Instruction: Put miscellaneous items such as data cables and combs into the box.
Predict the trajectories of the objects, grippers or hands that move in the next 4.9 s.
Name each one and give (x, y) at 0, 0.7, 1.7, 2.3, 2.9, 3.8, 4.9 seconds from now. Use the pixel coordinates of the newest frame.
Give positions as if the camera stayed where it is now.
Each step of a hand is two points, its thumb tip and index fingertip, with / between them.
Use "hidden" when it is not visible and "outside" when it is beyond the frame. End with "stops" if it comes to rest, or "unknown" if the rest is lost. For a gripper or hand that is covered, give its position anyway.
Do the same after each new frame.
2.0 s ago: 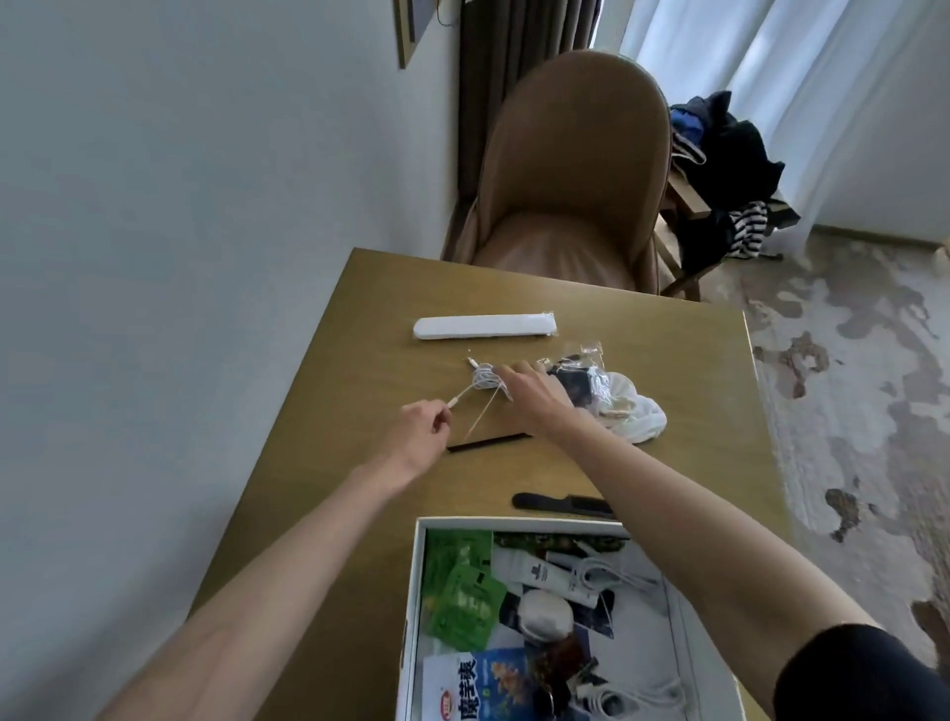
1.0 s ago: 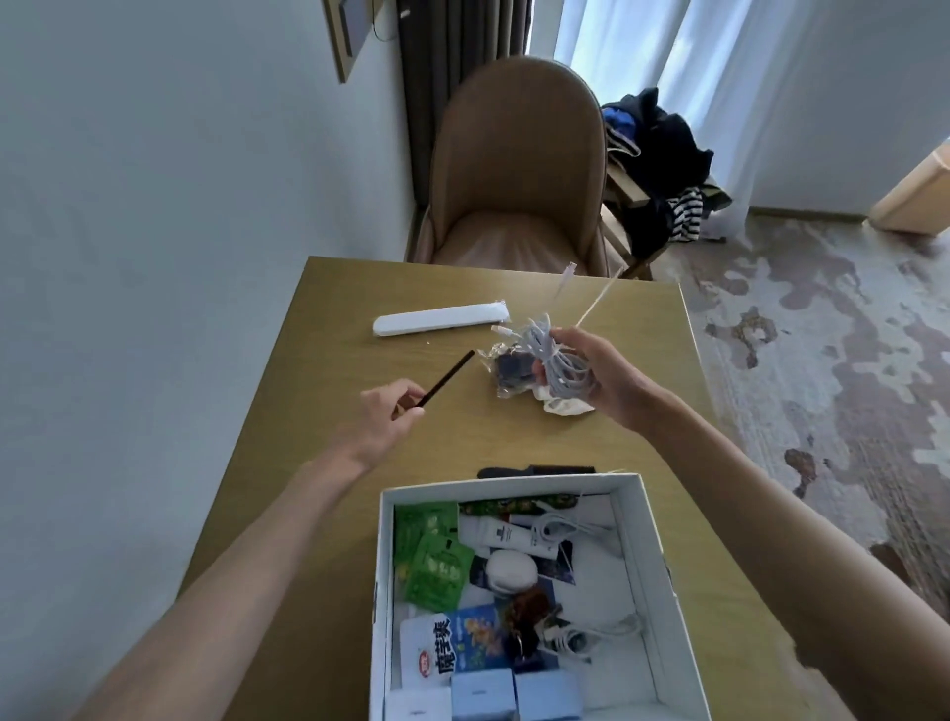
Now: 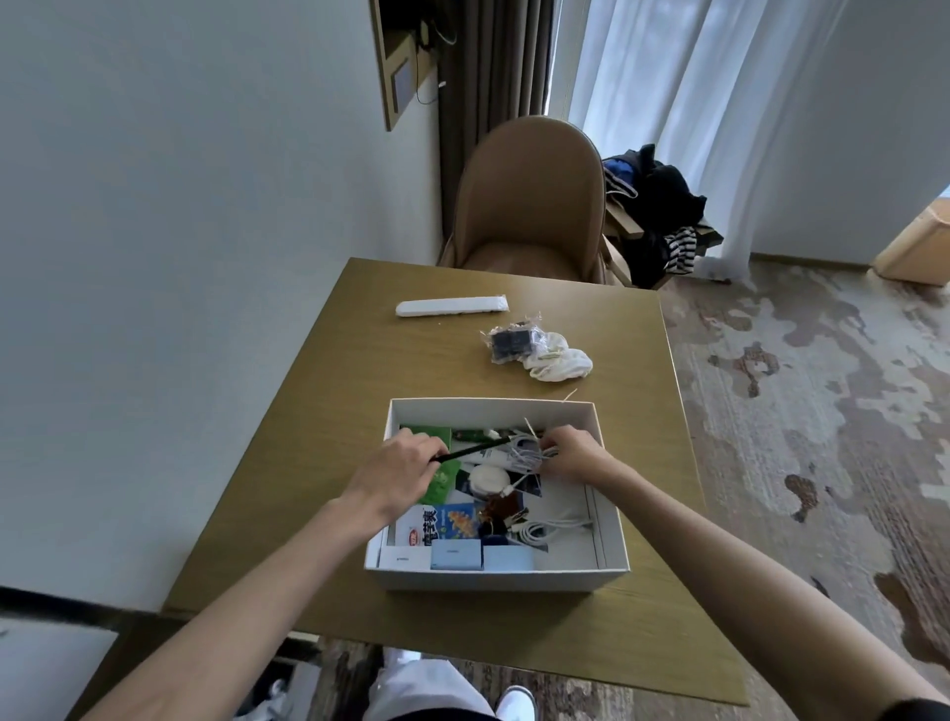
thin black pen: (472, 449) hidden (436, 499) stops
black comb: (515, 421) (515, 421) (515, 421) (504, 415) (508, 398) (445, 511) (464, 513)
small red and white toothpaste tube: (442, 431) (442, 431) (442, 431) (442, 431) (441, 408) (404, 452) (445, 539)
left hand: (439, 458)/(447, 449) (442, 469)/(451, 465) (445, 398)/(449, 391) (458, 411)/(453, 404) (444, 408)/(435, 406) (409, 459)/(406, 449) (449, 356)/(454, 357)
right hand: (539, 464)/(541, 458) (545, 428)/(558, 455) (500, 421)/(496, 406) (518, 405)/(517, 403) (523, 390)/(516, 391) (467, 492)/(453, 496) (522, 348)/(517, 342)

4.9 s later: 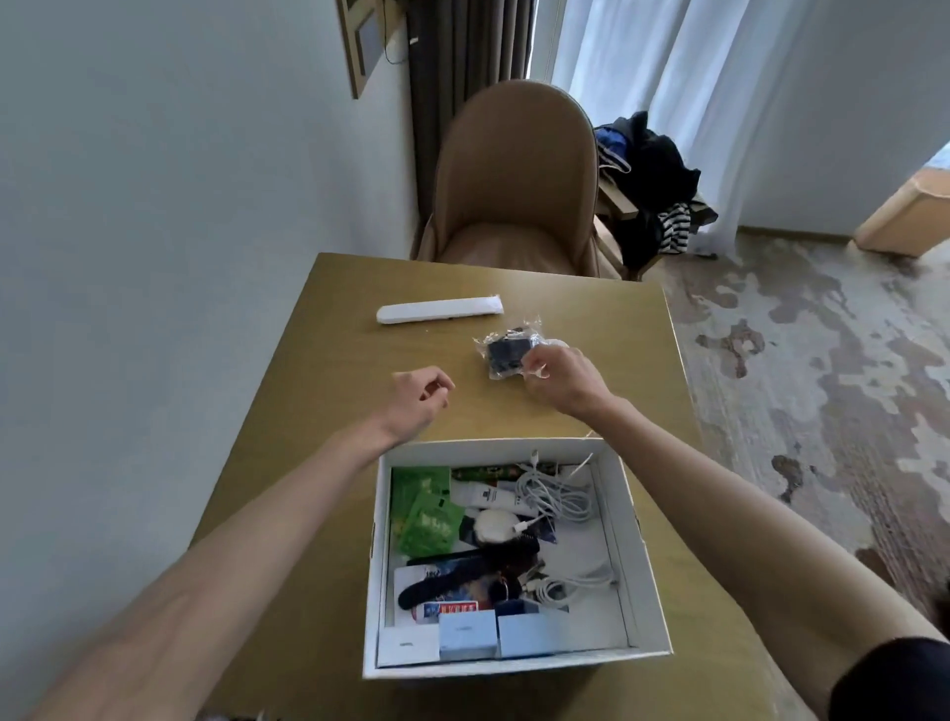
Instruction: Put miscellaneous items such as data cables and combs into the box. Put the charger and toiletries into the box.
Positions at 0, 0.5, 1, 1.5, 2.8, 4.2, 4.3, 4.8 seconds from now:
black charger in clear plastic bag: (508, 352) (502, 353) (506, 363) (519, 321) (443, 516) stops
long white toiletry case: (439, 309) (439, 309) (441, 316) (456, 322) (405, 510) (510, 625) stops
left hand: (446, 388)/(453, 388) (431, 338)/(435, 333) (435, 332)/(430, 308) (441, 350)/(427, 334) (394, 569)/(365, 527) (461, 482)/(478, 481) (468, 448)/(483, 447) (481, 395)/(487, 397)
right hand: (530, 373)/(523, 364) (493, 373)/(492, 326) (514, 373)/(497, 341) (510, 339)/(523, 296) (447, 516)/(461, 508) (584, 452)/(573, 437) (593, 409)/(585, 394) (542, 403)/(547, 372)

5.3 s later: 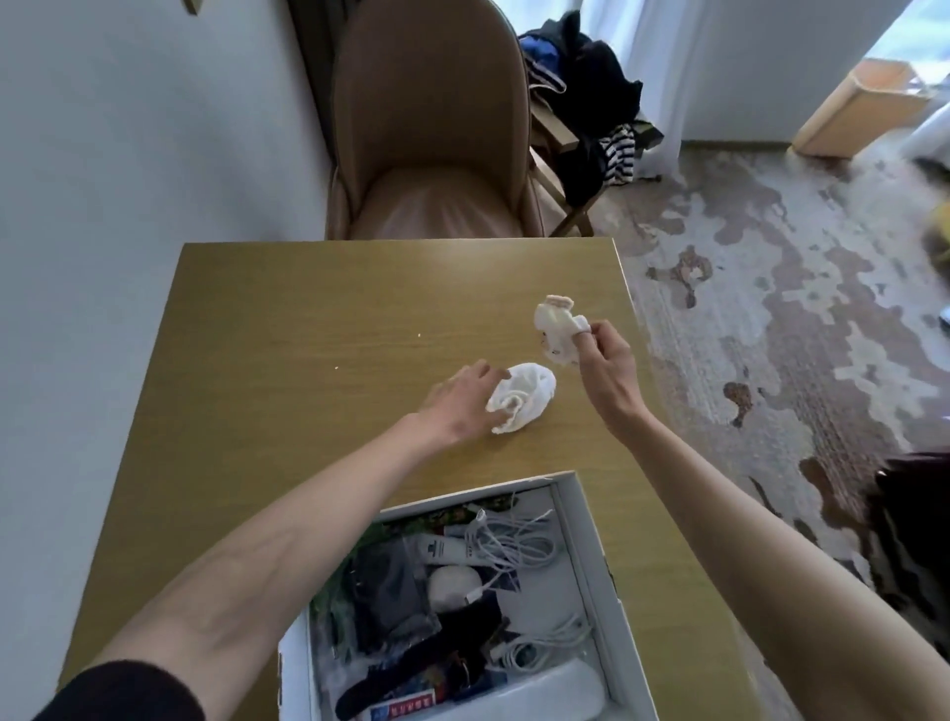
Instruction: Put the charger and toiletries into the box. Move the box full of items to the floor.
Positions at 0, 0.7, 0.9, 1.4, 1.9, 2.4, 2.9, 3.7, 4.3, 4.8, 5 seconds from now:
cream patterned cloth cover: (560, 329) (608, 444) (576, 561) (515, 652) (537, 676) hidden hidden hidden hidden hidden hidden
white patterned cloth cover: (522, 395) (465, 400) (430, 494) (413, 645) (452, 630) (540, 633) (533, 621) (522, 632) (518, 636) (539, 634) (539, 634)
left hand: (513, 410)/(507, 375) (464, 402)/(462, 395) (411, 505)/(414, 491) (393, 674)/(388, 640) (431, 648)/(435, 605) (518, 617)/(514, 587) (510, 635)/(506, 607) (484, 615)/(500, 573) (360, 631)/(354, 570) (308, 674)/(305, 631) (311, 665)/(318, 626)
right hand: (578, 331)/(572, 348) (616, 432)/(602, 432) (573, 546)/(588, 524) (532, 634)/(511, 630) (534, 642)/(504, 611) (554, 660)/(537, 603) (547, 621)/(535, 577) (543, 655)/(530, 603) (536, 623)/(515, 601) (587, 592)/(596, 550) (605, 602)/(609, 637)

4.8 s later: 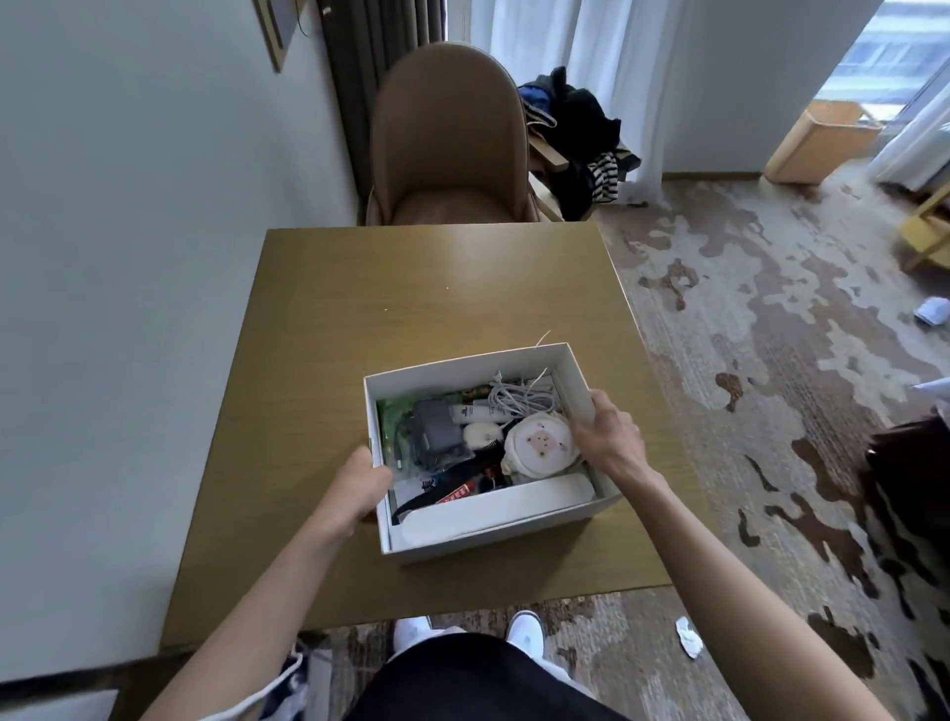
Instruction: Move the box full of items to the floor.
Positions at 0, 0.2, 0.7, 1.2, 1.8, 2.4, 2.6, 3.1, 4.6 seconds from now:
white cardboard box: (487, 450) (493, 449) (691, 415) (864, 377) (931, 296) (906, 192) (884, 166) (812, 112) (709, 156)
left hand: (382, 472)/(375, 457) (384, 465)/(385, 451) (579, 417)/(570, 398) (764, 380)/(736, 364) (833, 292)/(827, 290) (837, 196)/(826, 196) (823, 174)/(803, 172) (760, 123)/(746, 117) (683, 160)/(674, 157)
right hand: (577, 419)/(584, 400) (590, 426)/(595, 452) (772, 405)/(776, 431) (944, 370)/(936, 387) outside outside (922, 178)/(935, 185) (849, 120)/(859, 124) (732, 158)/(733, 165)

